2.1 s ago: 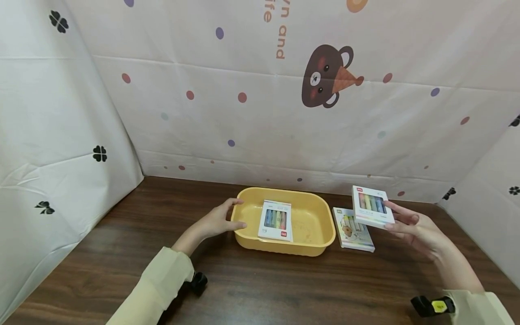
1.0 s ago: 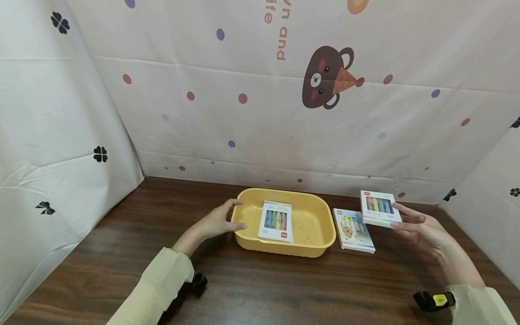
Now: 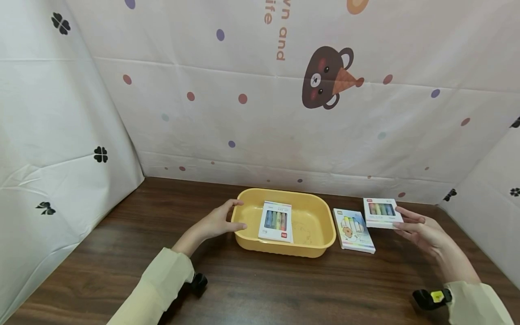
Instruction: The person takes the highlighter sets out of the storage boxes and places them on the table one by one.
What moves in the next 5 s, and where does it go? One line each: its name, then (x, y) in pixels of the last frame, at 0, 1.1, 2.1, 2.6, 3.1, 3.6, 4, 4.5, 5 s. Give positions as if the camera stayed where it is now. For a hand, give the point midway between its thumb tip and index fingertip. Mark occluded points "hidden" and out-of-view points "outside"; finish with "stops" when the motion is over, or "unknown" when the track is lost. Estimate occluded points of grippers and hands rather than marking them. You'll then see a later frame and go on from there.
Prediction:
white highlighter box with window: (383, 212) (379, 217) (381, 226) stops
right hand: (399, 219) (405, 222) (409, 224) (406, 223) (395, 219) (379, 210) (367, 206) (357, 204) (345, 200)

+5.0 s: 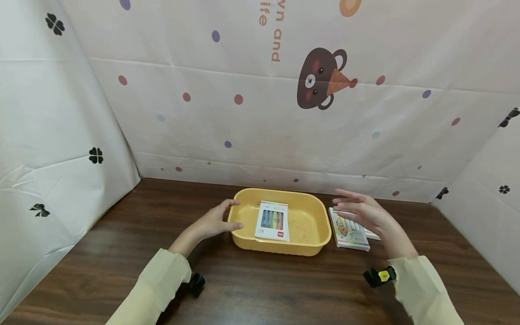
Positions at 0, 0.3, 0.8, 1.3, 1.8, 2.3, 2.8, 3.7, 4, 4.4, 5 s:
right hand: (340, 199) (333, 198) (324, 199) (313, 201) (302, 205) (295, 209) (289, 215) (284, 222) (284, 223) (285, 221) (287, 220)

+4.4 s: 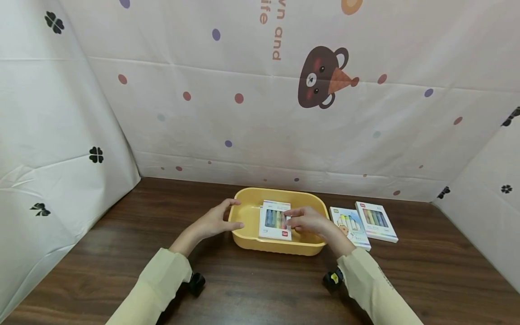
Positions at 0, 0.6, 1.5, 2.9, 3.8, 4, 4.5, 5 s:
white highlighter box with window: (275, 220) (279, 220) (278, 217) (281, 211) (284, 212) (284, 214) (282, 218) (281, 224)
right hand: (286, 221) (288, 219) (287, 220) (293, 212) (298, 213) (297, 215) (295, 220) (295, 226)

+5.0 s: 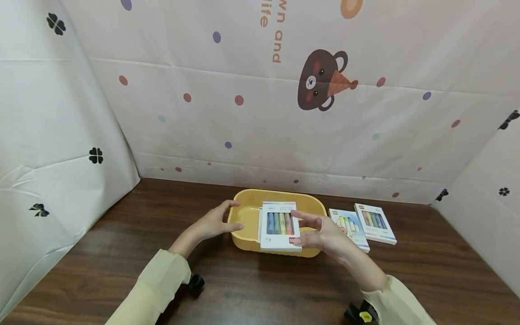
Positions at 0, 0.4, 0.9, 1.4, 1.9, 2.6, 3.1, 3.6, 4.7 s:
white highlighter box with window: (280, 225) (278, 230) (271, 241) (265, 249) (260, 259) (257, 272) (253, 281) (253, 283) (254, 288)
right hand: (294, 228) (292, 233) (285, 243) (279, 252) (274, 262) (273, 275) (267, 284) (266, 286) (270, 293)

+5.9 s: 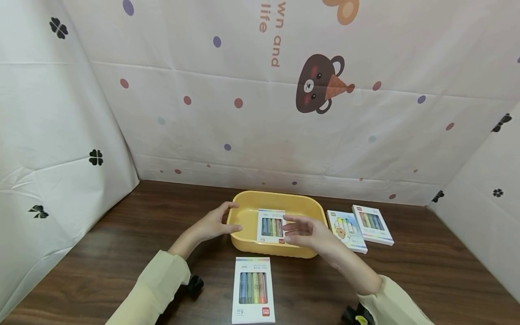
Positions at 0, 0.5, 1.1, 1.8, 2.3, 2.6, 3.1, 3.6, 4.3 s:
white highlighter box with window: (272, 227) (272, 227) (272, 227) (272, 227) (263, 228) (257, 227) (253, 224) (252, 222) (255, 220)
left hand: (241, 217) (241, 218) (242, 206) (249, 203) stops
right hand: (286, 229) (289, 217) (285, 218) (281, 223) (273, 224) (266, 226) (263, 224) stops

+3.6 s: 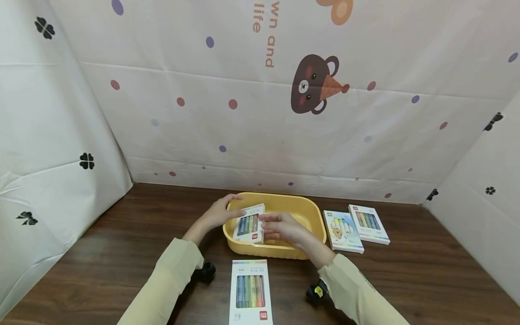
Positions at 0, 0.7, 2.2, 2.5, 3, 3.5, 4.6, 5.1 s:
white highlighter box with window: (249, 224) (252, 222) (285, 214) (293, 216) (307, 219) (318, 224) (339, 240) (345, 250)
right hand: (261, 224) (258, 227) (300, 217) (308, 220) (322, 223) (335, 230) (359, 249) (366, 259)

